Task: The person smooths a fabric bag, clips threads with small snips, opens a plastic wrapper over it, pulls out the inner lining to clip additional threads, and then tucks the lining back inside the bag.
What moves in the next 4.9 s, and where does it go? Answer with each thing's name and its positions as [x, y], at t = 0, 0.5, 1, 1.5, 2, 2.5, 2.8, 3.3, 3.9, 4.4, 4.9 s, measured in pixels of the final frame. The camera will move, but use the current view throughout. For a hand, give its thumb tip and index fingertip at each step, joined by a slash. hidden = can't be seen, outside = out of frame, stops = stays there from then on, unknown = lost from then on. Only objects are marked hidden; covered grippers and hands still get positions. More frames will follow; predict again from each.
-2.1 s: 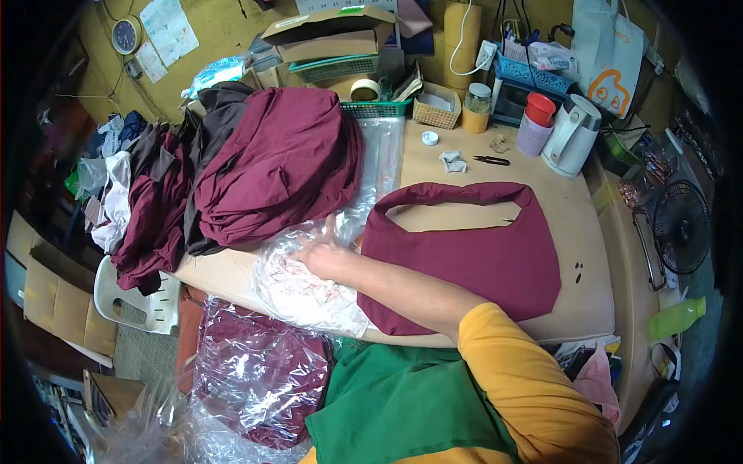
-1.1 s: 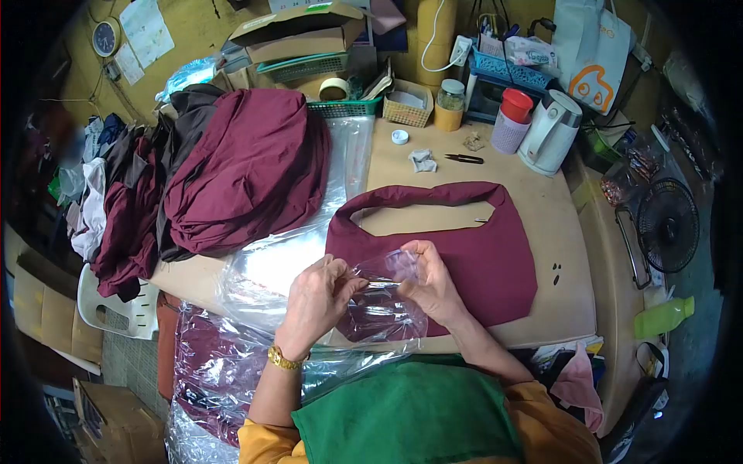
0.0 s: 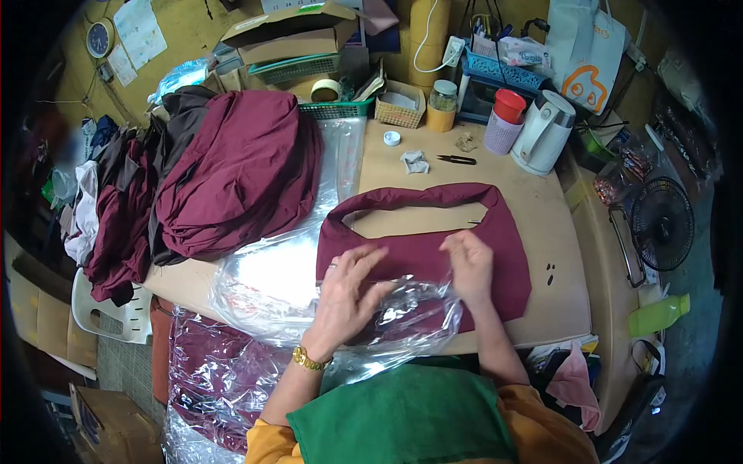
clear plastic wrapper: [389, 327] [435, 317] [382, 333] [386, 322] [388, 314] [361, 318] [348, 324] [395, 313] [349, 313] [345, 307] [347, 215]
left hand: [389, 282]/[382, 249] [380, 362]/[384, 366] [308, 288]/[305, 293] [293, 300]/[303, 304] [294, 288]/[296, 292] [248, 267]/[261, 273] [242, 261]/[250, 260] [301, 325]/[310, 304] [232, 257]/[253, 258] [233, 277]/[252, 278] [311, 277]/[293, 245]
right hand: [449, 236]/[443, 248] [545, 216]/[536, 223] [456, 320]/[466, 321] [501, 276]/[490, 279] [487, 301]/[476, 308] [461, 322]/[456, 320] [457, 327]/[454, 325] [525, 275]/[507, 294] [455, 344]/[453, 338] [469, 356]/[461, 354] [485, 256]/[482, 223]

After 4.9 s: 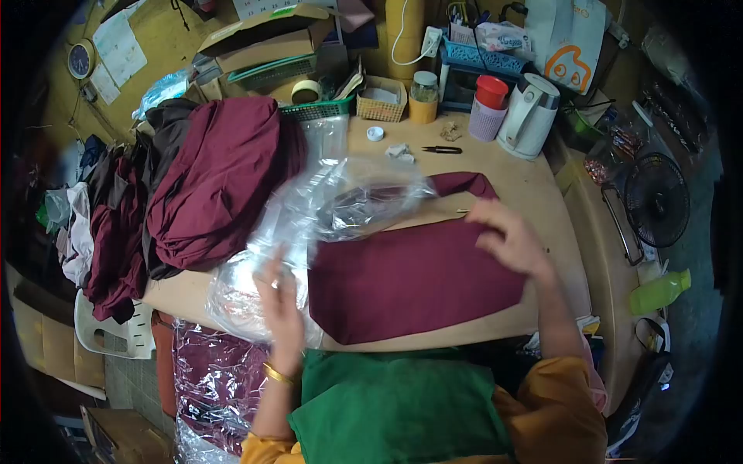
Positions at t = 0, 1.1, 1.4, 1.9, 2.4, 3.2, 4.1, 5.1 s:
maroon fabric shoulder bag: [416, 264] [448, 261] [454, 262] [400, 245] [390, 241] [598, 229] [408, 210] [416, 204]
clear plastic wrapper: [331, 215] [380, 197] [393, 239] [284, 281] [309, 290] [368, 201] [365, 146] [378, 149]
left hand: [300, 279]/[280, 249] [417, 282]/[377, 225] [421, 332]/[413, 284] [207, 332]/[179, 306] [268, 359]/[270, 341] [246, 169]/[232, 113] [390, 240]/[399, 210] [390, 164]/[374, 153]
right hand: [474, 245]/[469, 212] [498, 294]/[491, 285] [442, 230]/[434, 223] [399, 229]/[386, 216] [379, 236]/[369, 221] [609, 221]/[611, 211] [422, 187]/[423, 178] [409, 162]/[419, 149]

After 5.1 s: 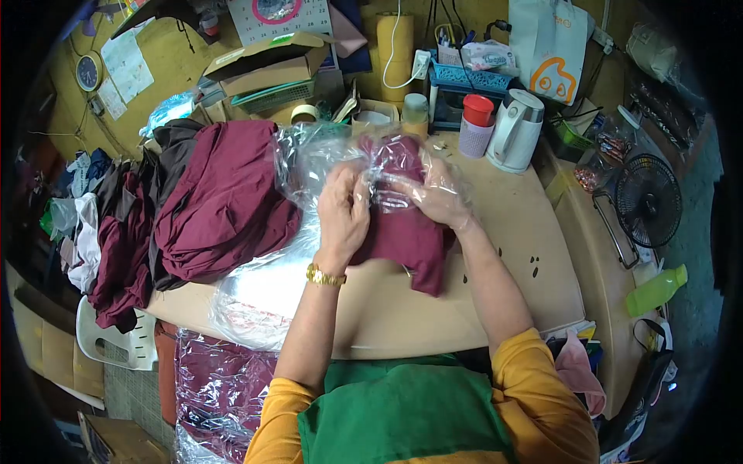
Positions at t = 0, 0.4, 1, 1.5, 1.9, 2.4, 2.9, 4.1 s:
maroon fabric shoulder bag: [401, 217] [441, 219] [412, 239] [412, 248] [424, 262] [413, 275] [429, 274] [438, 257]
clear plastic wrapper: [366, 168] [417, 224] [422, 247] [432, 257] [433, 267] [430, 281] [435, 277] [432, 262]
left hand: [376, 181]/[363, 172] [379, 277]/[397, 237] [488, 330]/[498, 281] [461, 361]/[482, 328] [444, 321]/[440, 271] [504, 297]/[502, 282] [376, 346]/[393, 289] [352, 274]/[363, 258]
right hand: [393, 179]/[403, 167] [410, 191]/[426, 178] [390, 271]/[386, 243] [415, 273]/[406, 230] [403, 292]/[377, 271] [370, 281]/[356, 246] [397, 246]/[402, 209] [386, 301]/[380, 266]

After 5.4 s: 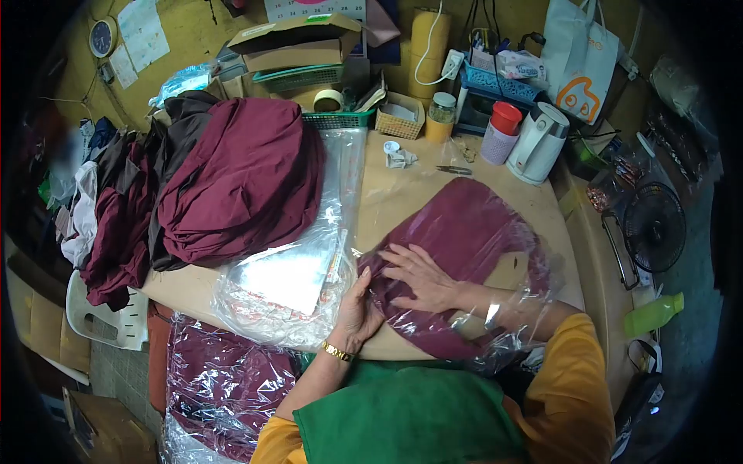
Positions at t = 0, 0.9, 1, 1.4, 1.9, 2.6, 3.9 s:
maroon fabric shoulder bag: [450, 261] [419, 269] [422, 263] [417, 255] [425, 257] [415, 262] [416, 266]
clear plastic wrapper: [453, 264] [439, 273] [438, 268] [435, 260] [443, 265] [437, 265] [436, 268]
left hand: [363, 271]/[383, 260] [354, 303]/[348, 292] [358, 296]/[348, 282] [328, 278]/[352, 279] [345, 290]/[369, 291] [350, 301]/[356, 285] [338, 309]/[328, 282]
right hand: [395, 299]/[383, 270] [400, 250]/[405, 224] [397, 237]/[403, 214] [389, 284]/[376, 245] [391, 317]/[363, 296] [380, 297]/[360, 295] [362, 346]/[366, 340]

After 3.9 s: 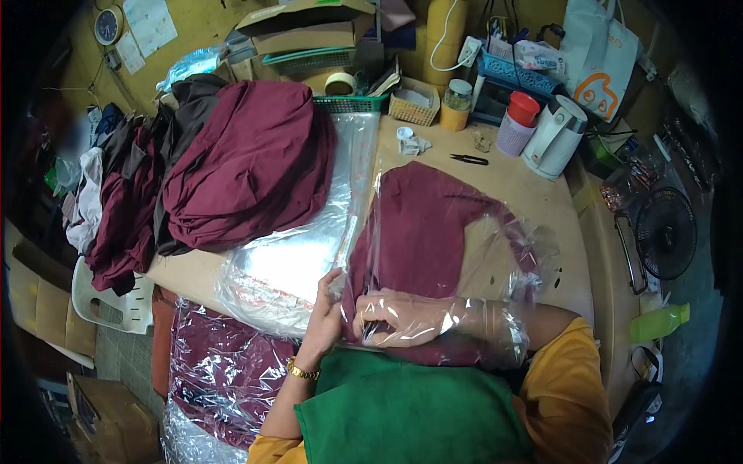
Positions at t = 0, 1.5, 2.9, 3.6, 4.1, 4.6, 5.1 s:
maroon fabric shoulder bag: [427, 258] [438, 200] [390, 248] [400, 248] [396, 251] [453, 255] [450, 254]
clear plastic wrapper: [447, 261] [494, 187] [449, 244] [441, 251] [420, 256] [473, 263] [475, 262]
left hand: [345, 299]/[336, 270] [333, 175]/[335, 160] unknown
right hand: [368, 340]/[372, 334] [639, 134]/[621, 141] [587, 190]/[586, 190] [534, 294]/[530, 283] [456, 287]/[438, 264] [410, 257]/[407, 247] [391, 267]/[387, 226]

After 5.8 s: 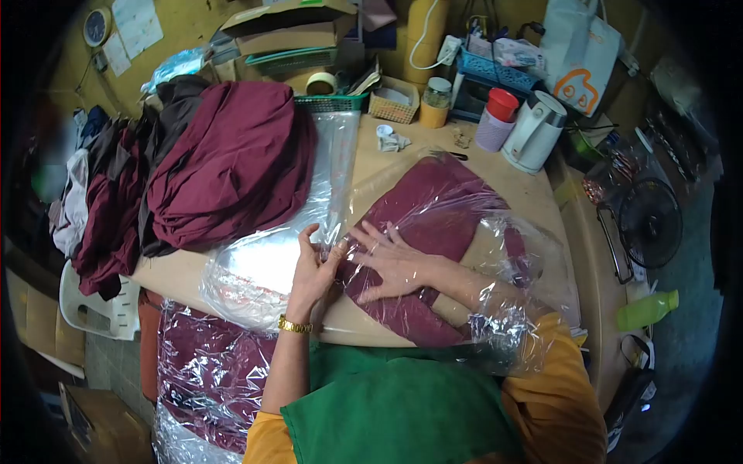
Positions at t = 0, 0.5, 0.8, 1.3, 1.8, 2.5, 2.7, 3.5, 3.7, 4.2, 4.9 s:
maroon fabric shoulder bag: [427, 246] [424, 248] [394, 211] [365, 259] [367, 256] [369, 252] [365, 255] [391, 165] [359, 244] [368, 247] [396, 246]
clear plastic wrapper: [453, 258] [458, 264] [449, 211] [407, 264] [409, 252] [399, 250] [385, 248] [469, 138] [416, 249] [423, 251] [427, 263]
left hand: [343, 245]/[317, 228] [342, 250]/[326, 227] [306, 191]/[282, 162] [295, 352]/[261, 313] unknown
right hand: [363, 298]/[347, 253] [513, 361]/[506, 343] [546, 156]/[545, 142] [559, 217]/[553, 218] [554, 275]/[553, 273] [521, 221]/[537, 218] [496, 193]/[503, 184] [653, 40]/[648, 36] [553, 220]/[554, 216] [547, 248]/[548, 248] [552, 247]/[556, 244]

